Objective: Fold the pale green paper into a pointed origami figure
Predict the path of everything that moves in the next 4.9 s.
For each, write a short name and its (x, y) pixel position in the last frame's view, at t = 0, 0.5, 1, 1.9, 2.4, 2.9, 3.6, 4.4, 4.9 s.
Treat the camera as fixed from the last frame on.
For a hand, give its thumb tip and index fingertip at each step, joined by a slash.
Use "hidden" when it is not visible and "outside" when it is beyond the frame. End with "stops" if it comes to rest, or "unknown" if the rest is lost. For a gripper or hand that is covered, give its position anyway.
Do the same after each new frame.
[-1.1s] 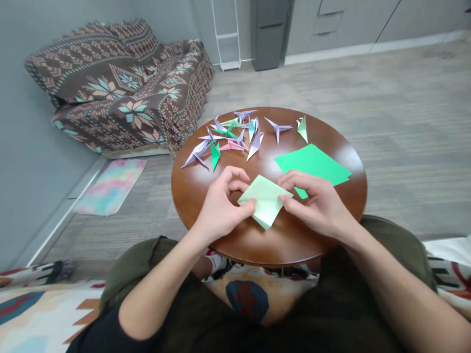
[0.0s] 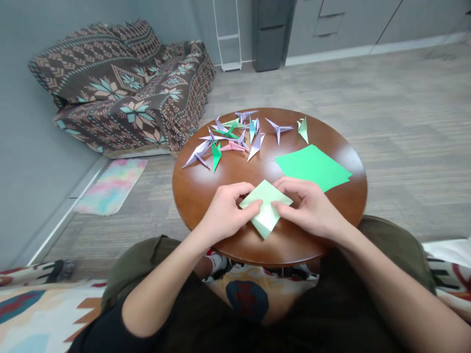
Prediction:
pale green origami paper: (266, 207) (262, 207) (262, 207) (270, 203) (269, 194) (264, 205) (260, 198) stops
left hand: (263, 204)/(261, 208) (258, 204)/(254, 209) (263, 206)/(262, 207) (263, 197)/(264, 196) (267, 201)/(267, 194) (254, 185)/(267, 194) (268, 200)/(265, 194) (260, 189)/(258, 185) (255, 185)/(255, 184)
right hand: (272, 206)/(273, 210) (276, 204)/(279, 208) (269, 202)/(274, 210) (278, 195)/(282, 202) (279, 201)/(283, 179) (275, 197)/(275, 199) (264, 222)/(261, 198) (273, 193)/(277, 198) (271, 195)/(279, 202)

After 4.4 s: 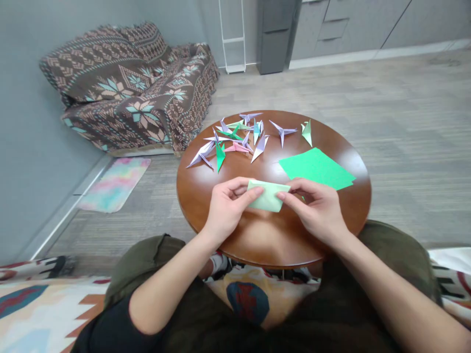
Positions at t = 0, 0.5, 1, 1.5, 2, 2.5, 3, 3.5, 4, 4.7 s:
pale green origami paper: (267, 196) (265, 197) (264, 198) (263, 200) (266, 200) (269, 208) (268, 209) (271, 210) (269, 208) (270, 213)
left hand: (265, 190)/(262, 186) (260, 186)/(260, 185) (258, 186)/(257, 185) (257, 185)/(257, 187) (263, 190)/(261, 186) (272, 199)/(273, 200) (270, 197)/(272, 199) (274, 201)/(276, 203) (269, 193)/(271, 200) (274, 202)/(272, 200)
right hand: (277, 195)/(281, 199) (275, 197)/(283, 204) (275, 198)/(282, 205) (274, 199)/(281, 206) (282, 193)/(281, 201) (274, 202)/(279, 210) (274, 205)/(275, 206) (273, 204)/(276, 209) (277, 203)/(277, 210) (275, 206)/(276, 214)

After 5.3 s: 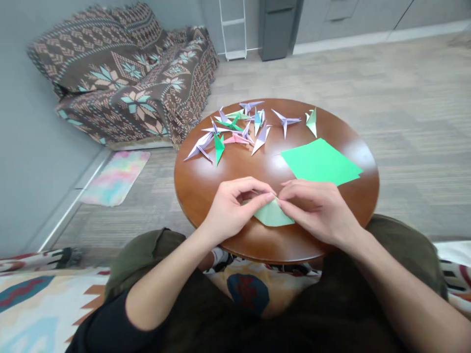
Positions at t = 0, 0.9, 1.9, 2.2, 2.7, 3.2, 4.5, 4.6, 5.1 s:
left hand: (277, 198)/(276, 200) (279, 199)/(277, 200) (273, 189)/(271, 200) (275, 196)/(272, 201) (278, 199)/(275, 199) (274, 195)/(272, 202) (279, 208)/(274, 203) (279, 206)/(275, 204) (276, 205)/(275, 208)

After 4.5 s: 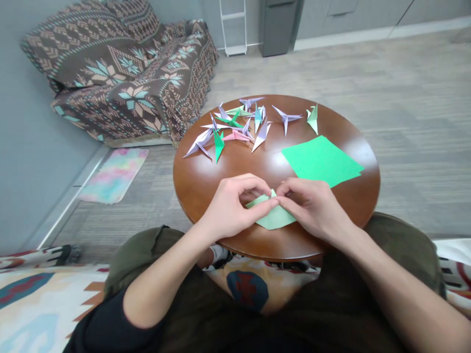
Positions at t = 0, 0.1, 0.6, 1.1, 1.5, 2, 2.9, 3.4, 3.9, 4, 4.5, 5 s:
pale green origami paper: (272, 211) (273, 212) (272, 217) (271, 217) (271, 215) (271, 208) (268, 209) (269, 211) (269, 216) (270, 218) (268, 210) (261, 222)
left hand: (279, 205)/(275, 200) (279, 203)/(275, 202) (276, 202)/(276, 206) (277, 202)/(276, 205) (273, 190)/(272, 196) (274, 196)/(273, 194) (277, 200)/(271, 195) (280, 201)/(265, 189) (280, 206)/(268, 193) (281, 206)/(268, 194) (273, 213)/(270, 195) (266, 192)/(250, 178)
right hand: (274, 196)/(281, 206) (274, 197)/(282, 206) (273, 203)/(281, 209) (274, 202)/(284, 210) (278, 201)/(274, 202) (279, 196)/(282, 194) (276, 200)/(273, 200) (273, 200)/(279, 207) (272, 206)/(272, 211) (271, 206)/(273, 211) (272, 213)/(273, 217) (268, 221)/(278, 228)

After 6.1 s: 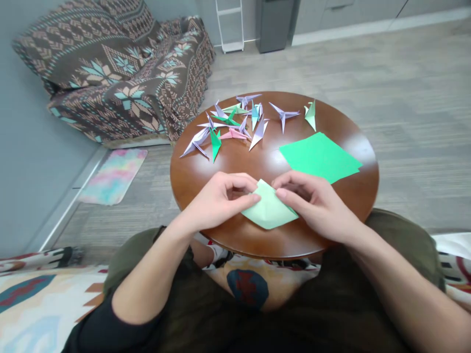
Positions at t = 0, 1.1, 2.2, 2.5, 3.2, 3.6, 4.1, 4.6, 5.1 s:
pale green origami paper: (268, 206) (266, 204) (274, 206) (277, 204) (279, 192) (277, 191) (279, 193) (271, 195) (266, 191)
left hand: (267, 201)/(266, 205) (275, 202)/(262, 195) (270, 194)/(271, 196) (270, 194)/(265, 195) (270, 192)/(260, 194) (275, 197)/(266, 198) (274, 191)/(265, 192) (272, 200)/(261, 204) (270, 195)/(257, 201)
right hand: (272, 195)/(274, 201) (272, 205)/(270, 213) (271, 196)/(275, 202) (269, 201)/(270, 194) (274, 195)/(283, 174) (269, 197)/(284, 175) (271, 194)/(271, 195) (271, 199)/(270, 200) (273, 195)/(274, 200)

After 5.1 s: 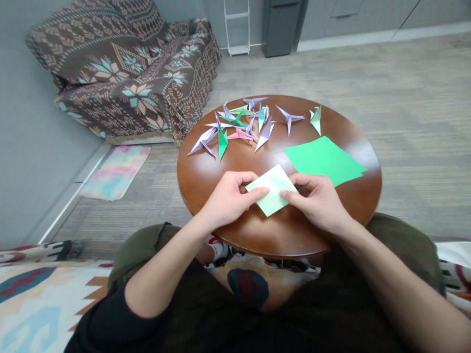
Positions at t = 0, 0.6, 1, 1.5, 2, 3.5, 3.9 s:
pale green origami paper: (272, 190) (265, 184) (275, 192) (263, 183) (274, 192) (267, 183) (271, 178)
left hand: (277, 194)/(264, 199) (263, 184)/(255, 189) (275, 196)/(266, 201) (261, 183)/(253, 188) (264, 198)/(261, 199) (266, 186)/(253, 193) (252, 170)/(250, 171)
right hand: (279, 195)/(280, 199) (289, 190)/(293, 194) (276, 196)/(276, 199) (287, 191)/(291, 194) (275, 197)/(275, 200) (281, 188)/(282, 186) (284, 181)/(294, 179)

